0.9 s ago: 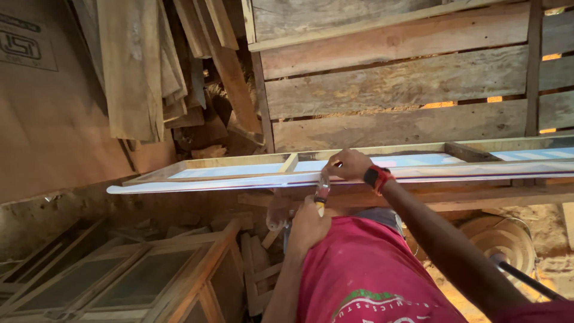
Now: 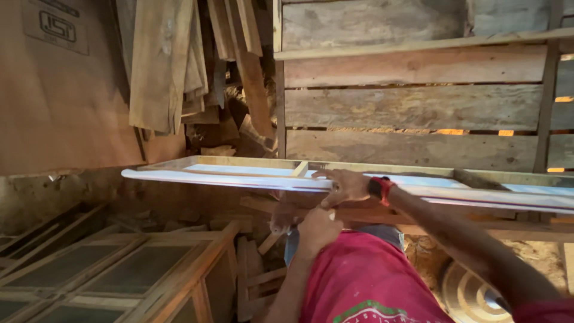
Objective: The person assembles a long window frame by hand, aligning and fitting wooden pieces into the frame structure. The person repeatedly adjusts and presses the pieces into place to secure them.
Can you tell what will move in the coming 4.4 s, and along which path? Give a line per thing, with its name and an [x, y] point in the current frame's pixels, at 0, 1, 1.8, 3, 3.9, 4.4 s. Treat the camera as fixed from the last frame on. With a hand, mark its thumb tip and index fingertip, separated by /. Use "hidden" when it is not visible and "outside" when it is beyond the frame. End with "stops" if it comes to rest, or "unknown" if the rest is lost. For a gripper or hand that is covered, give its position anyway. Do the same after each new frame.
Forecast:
metal staple gun with yellow and black handle: [326, 203] [328, 204] [293, 211] [318, 169] [309, 148] [296, 183]
left hand: [337, 221]/[327, 207] [336, 207]/[329, 212] [305, 241]/[299, 224] [335, 192]/[332, 170] [326, 173]/[321, 161] [312, 228]/[313, 198]
right hand: [325, 208]/[314, 177] [324, 206]/[312, 177] [329, 185]/[327, 168] [335, 174]/[330, 164] [334, 146]/[326, 145] [321, 177]/[314, 172]

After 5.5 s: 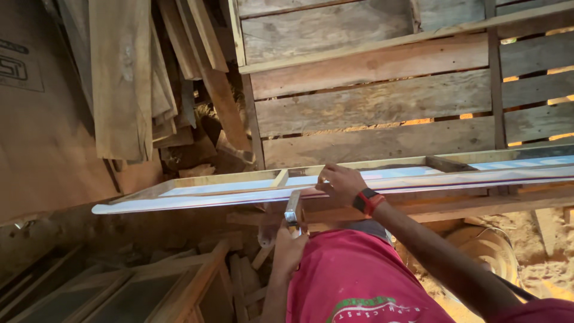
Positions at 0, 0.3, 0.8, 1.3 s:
metal staple gun with yellow and black handle: [294, 211] [308, 205] [314, 202] [311, 207]
left hand: [306, 233]/[301, 220] [312, 233]/[306, 217] [321, 227]/[309, 216] [322, 221]/[316, 221]
right hand: [318, 187]/[324, 184] [317, 183]/[322, 180] [313, 187]/[320, 182] [303, 214]/[297, 182]

